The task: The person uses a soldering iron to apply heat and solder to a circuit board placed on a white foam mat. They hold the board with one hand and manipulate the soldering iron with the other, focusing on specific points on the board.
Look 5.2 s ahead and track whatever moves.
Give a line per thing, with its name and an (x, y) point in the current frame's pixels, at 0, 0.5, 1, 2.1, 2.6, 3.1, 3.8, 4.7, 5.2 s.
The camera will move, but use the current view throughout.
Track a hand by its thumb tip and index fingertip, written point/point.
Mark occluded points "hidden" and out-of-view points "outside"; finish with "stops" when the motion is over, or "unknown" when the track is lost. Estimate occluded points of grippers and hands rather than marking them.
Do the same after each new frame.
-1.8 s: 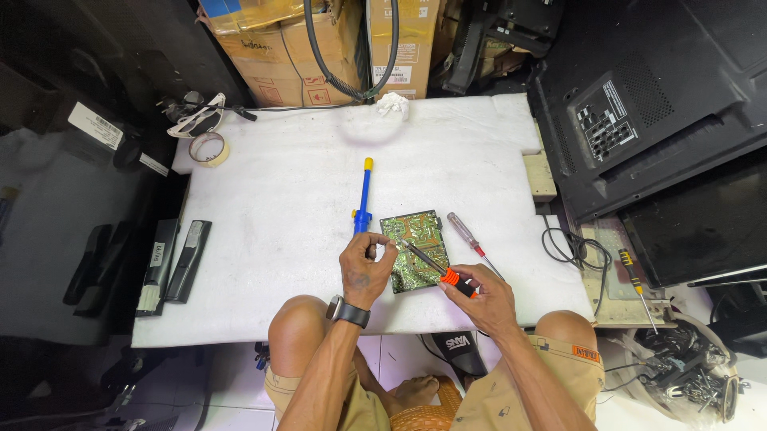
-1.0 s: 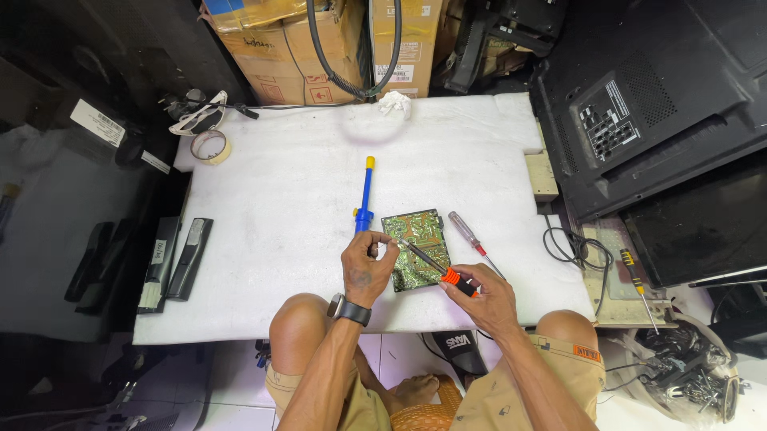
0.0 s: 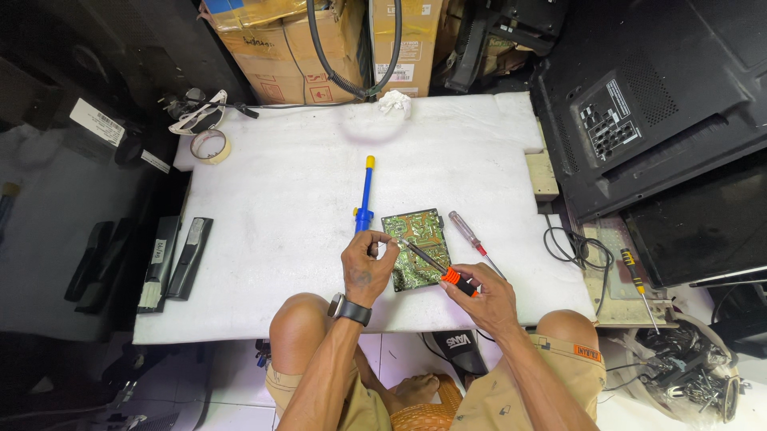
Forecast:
right hand: (443, 284)/(451, 269) (444, 284)/(451, 269) (443, 284)/(451, 268) (452, 275)/(447, 268) (459, 274)/(445, 270) (459, 274)/(447, 273) (456, 275)/(448, 270) stops

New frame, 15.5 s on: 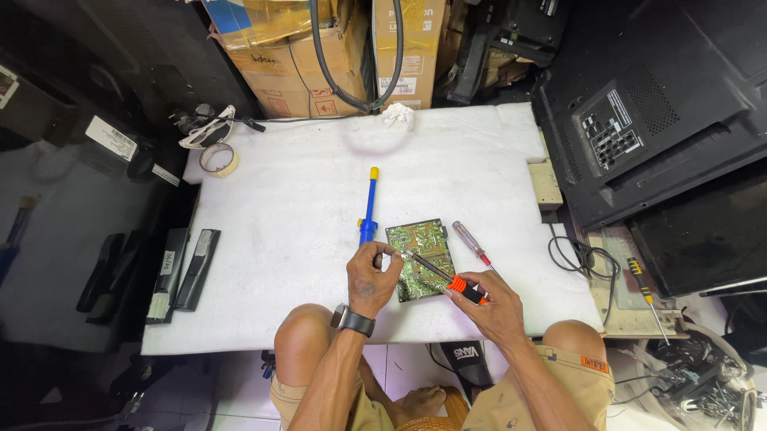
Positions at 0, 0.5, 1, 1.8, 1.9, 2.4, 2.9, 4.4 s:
thin solder wire: (398, 253) (398, 253) (431, 279) (400, 252) (395, 247) (402, 253) stops
left hand: (395, 255)/(393, 257) (394, 254)/(392, 256) (429, 282)/(429, 276) (398, 252)/(398, 252) (395, 249)/(392, 251) (404, 254)/(400, 255) stops
right hand: (449, 290)/(460, 276) (450, 291)/(459, 277) (449, 292)/(449, 283) (455, 281)/(453, 285) (456, 287)/(459, 305) (451, 295)/(456, 315) stops

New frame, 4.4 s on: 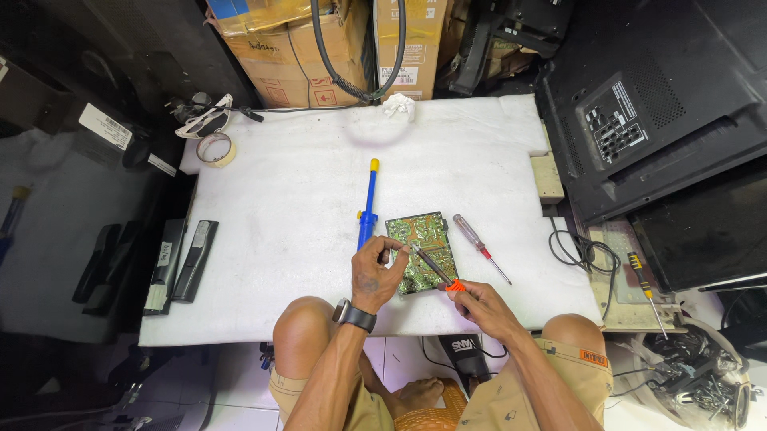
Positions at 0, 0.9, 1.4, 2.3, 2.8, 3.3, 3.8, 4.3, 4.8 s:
orange and black soldering iron: (452, 285) (451, 285) (451, 285) (452, 283) (469, 268) (473, 261) (491, 249) (474, 262) (473, 264)
left hand: (405, 247)/(402, 251) (404, 249)/(399, 253) (402, 251)/(399, 253) (397, 246)/(393, 250) (395, 245)/(393, 249) (407, 248)/(405, 246) (394, 258)/(393, 253) (393, 258)/(390, 257) (397, 264)/(393, 264)
right hand: (447, 291)/(457, 312) (446, 292)/(457, 312) (446, 293)/(457, 311) (446, 294)/(445, 298) (468, 270)/(471, 257) (483, 264)/(472, 249) (497, 256)/(495, 239) (485, 258)/(479, 262) (485, 260)/(479, 265)

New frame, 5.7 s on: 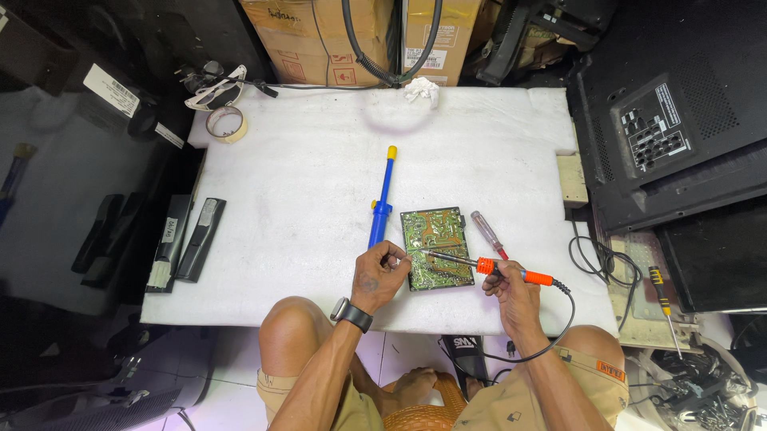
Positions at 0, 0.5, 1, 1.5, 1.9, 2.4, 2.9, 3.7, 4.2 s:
right hand: (501, 264)/(493, 265) (501, 264)/(493, 265) (500, 265)/(493, 266) (496, 265)/(488, 263) (496, 266)/(488, 259) (494, 270)/(487, 258) (491, 276)/(485, 259) stops

